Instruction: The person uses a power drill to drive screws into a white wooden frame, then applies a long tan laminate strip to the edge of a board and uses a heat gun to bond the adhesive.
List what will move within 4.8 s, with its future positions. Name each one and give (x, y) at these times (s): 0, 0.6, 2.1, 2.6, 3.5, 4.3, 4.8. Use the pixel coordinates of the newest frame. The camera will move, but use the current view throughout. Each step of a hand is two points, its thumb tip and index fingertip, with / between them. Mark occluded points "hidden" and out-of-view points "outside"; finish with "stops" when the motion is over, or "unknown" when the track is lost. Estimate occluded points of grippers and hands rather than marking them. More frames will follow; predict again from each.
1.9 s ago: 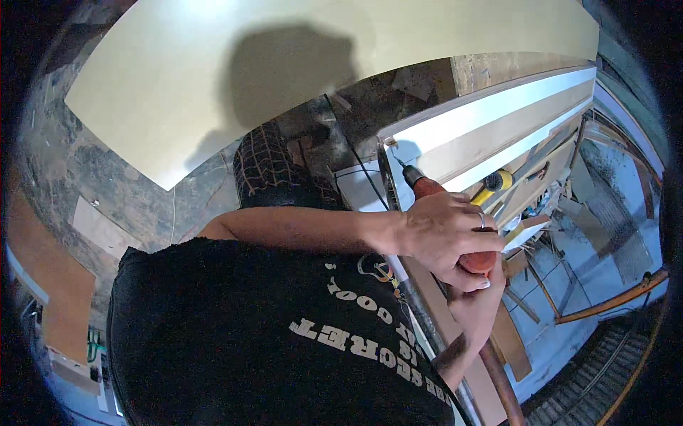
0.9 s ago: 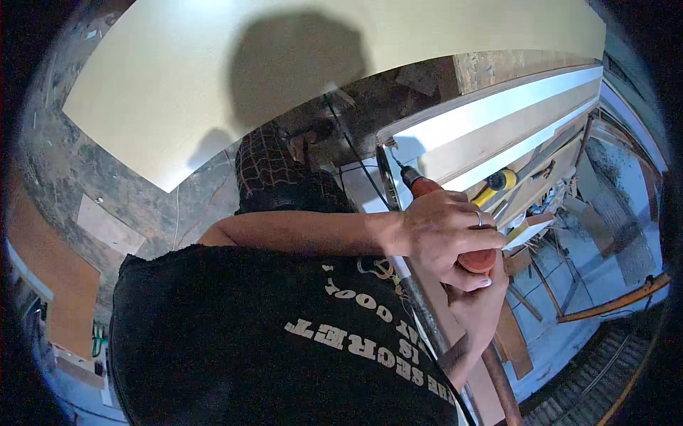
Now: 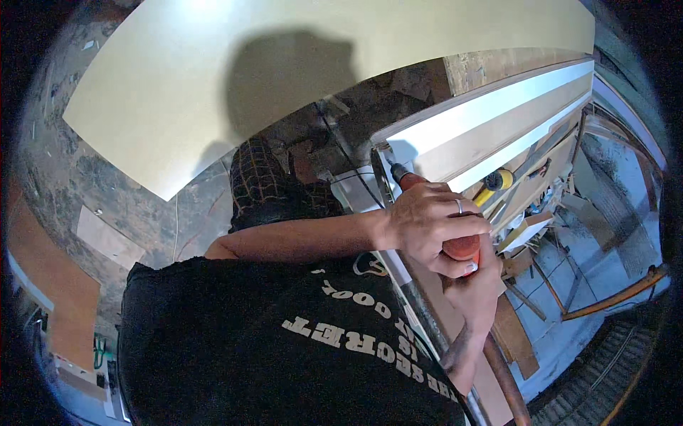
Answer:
red power drill: (444, 218) (451, 238) (434, 227) (450, 236) (479, 208) (477, 228) (477, 228)
yellow heat gun: (493, 184) (493, 184) (493, 184) (493, 184) (493, 184) (494, 231) (369, 271)
left hand: (466, 264)/(485, 228) (440, 255)/(475, 216) (364, 182)/(385, 169) (358, 188)/(393, 179) (332, 201)/(340, 180) (294, 183)/(305, 157) (272, 158)/(285, 132)
right hand: (444, 261)/(463, 228) (442, 257)/(466, 220) (427, 239)/(431, 231) (439, 248)/(441, 242) (472, 216)/(467, 220) (475, 210)/(479, 214) (357, 254)/(356, 252)

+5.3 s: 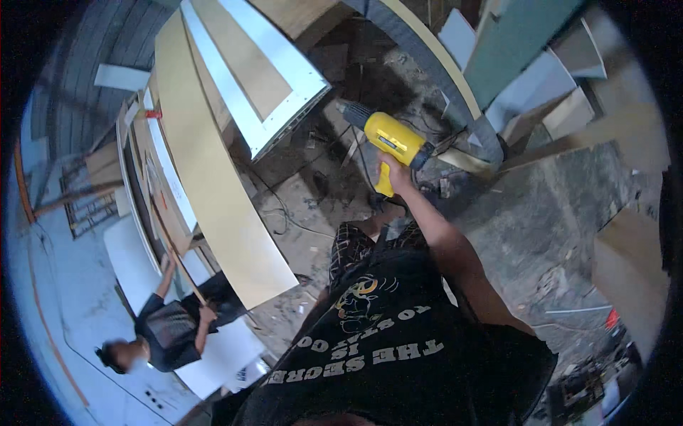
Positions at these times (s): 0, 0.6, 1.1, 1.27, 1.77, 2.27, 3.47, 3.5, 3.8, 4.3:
yellow heat gun: (392, 138) (375, 142) (351, 157) (351, 160) (342, 167) (419, 130) outside outside outside outside
left hand: (336, 288)/(333, 281) (318, 275)/(317, 265) (331, 283)/(329, 277) (334, 285)/(334, 279) (331, 282)/(330, 277) (306, 203)/(305, 191) (326, 72)/(283, 73) (327, 73)/(284, 73) (331, 79)/(284, 80) (327, 84)/(282, 74)
right hand: (380, 154)/(378, 158) (361, 151)/(358, 150) (342, 165)/(333, 158) (341, 168)/(332, 161) (337, 176)/(327, 170) (411, 141)/(409, 141) (323, 1)/outside outside (318, 4)/outside (316, 6)/outside

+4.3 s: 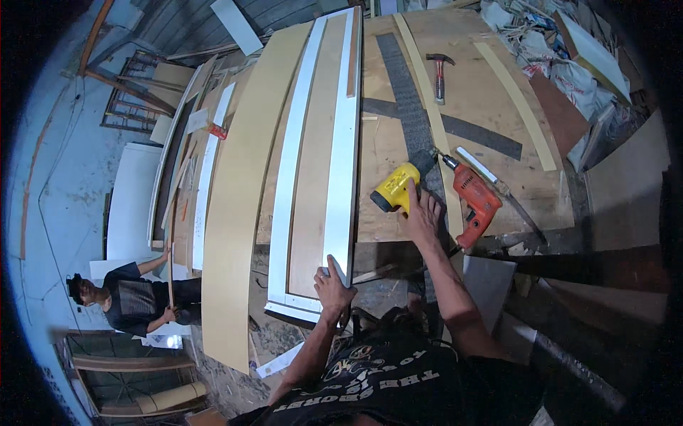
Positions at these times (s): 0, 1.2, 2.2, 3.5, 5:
white-framed wooden panel with tan laminate face: (319, 144) (327, 149) (287, 170) (278, 174) (289, 166)
left hand: (353, 291)/(326, 257) (367, 304)/(333, 277) (250, 311)/(252, 284) (242, 310)/(244, 291) (255, 305)/(254, 274)
right hand: (401, 213)/(414, 178) (355, 264)/(358, 261) (239, 290)/(256, 278) (295, 268)/(284, 267) (323, 268)/(333, 272)

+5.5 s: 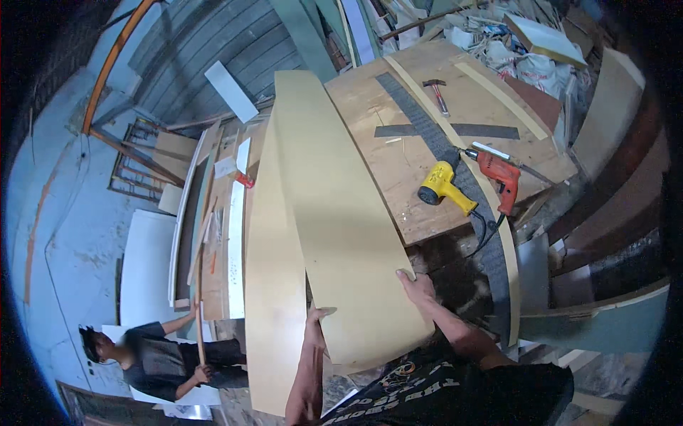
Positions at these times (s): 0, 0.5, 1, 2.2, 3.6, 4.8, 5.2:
yellow heat gun: (441, 181) (441, 181) (441, 181) (441, 181) (459, 362) (357, 313) (355, 314)
white-framed wooden panel with tan laminate face: (336, 200) (341, 199) (343, 193) (356, 244) (353, 236) stops
left hand: (325, 313)/(328, 296) (353, 302)/(360, 294) (350, 294)/(355, 296) (339, 288)/(335, 285) (361, 390)/(359, 380) (376, 385)/(376, 383) (368, 358)/(366, 353)
right hand: (400, 273)/(411, 279) (423, 268)/(437, 271) (428, 273)/(440, 279) (420, 256)/(432, 253) (448, 377)/(457, 368) (378, 321)/(369, 307) (375, 324)/(371, 307)

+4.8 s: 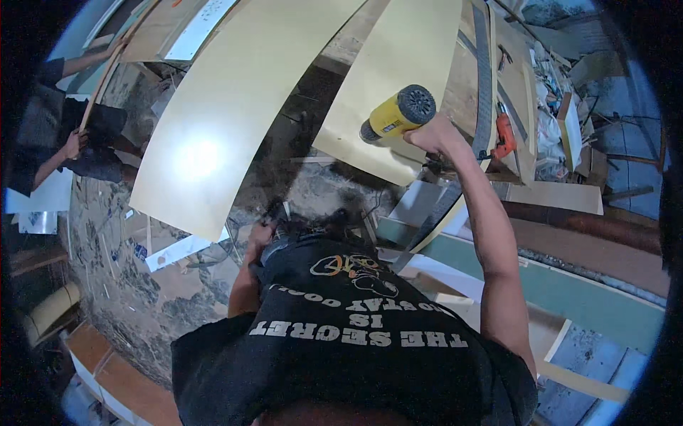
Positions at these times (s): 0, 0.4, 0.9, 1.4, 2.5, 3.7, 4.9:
yellow heat gun: (397, 115) (390, 115) (372, 106) (392, 116) (394, 125) (376, 111) (382, 111)
left hand: (275, 222)/(271, 221) (292, 184)/(286, 178) (296, 191)/(291, 183) (299, 173)/(294, 168) (263, 226)/(260, 225) (272, 222)/(273, 222) (399, 100)/(398, 84)
right hand: (408, 138)/(396, 120) (399, 139)/(394, 122) (384, 126)/(385, 114) (405, 134)/(400, 121) (402, 142)/(403, 131) (390, 132)/(386, 111) (389, 136)/(392, 125)

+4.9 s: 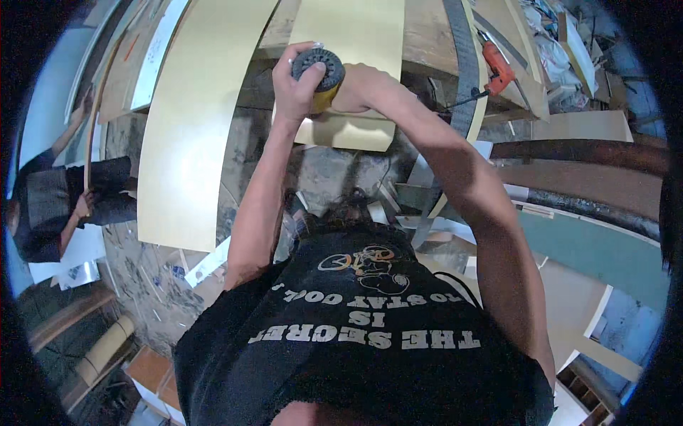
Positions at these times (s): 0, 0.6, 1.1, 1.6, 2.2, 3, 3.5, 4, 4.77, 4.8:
yellow heat gun: (321, 81) (380, 86) (414, 94) (337, 79) (301, 81) (395, 85) (327, 75) (358, 89) (341, 89) (342, 90)
left hand: (320, 65)/(316, 48) (392, 74)/(391, 57) (424, 87)/(420, 68) (339, 66)/(337, 49) (296, 67)/(298, 48) (405, 69)/(407, 54) (310, 64)/(304, 44) (371, 72)/(369, 48) (330, 71)/(323, 44) (330, 72)/(322, 46)
right hand: (341, 104)/(347, 91) (399, 112)/(395, 104) (414, 115)/(411, 101) (350, 102)/(350, 90) (322, 101)/(326, 91) (403, 106)/(399, 92) (351, 94)/(353, 80) (404, 99)/(402, 90) (421, 97)/(420, 86) (417, 96)/(416, 86)

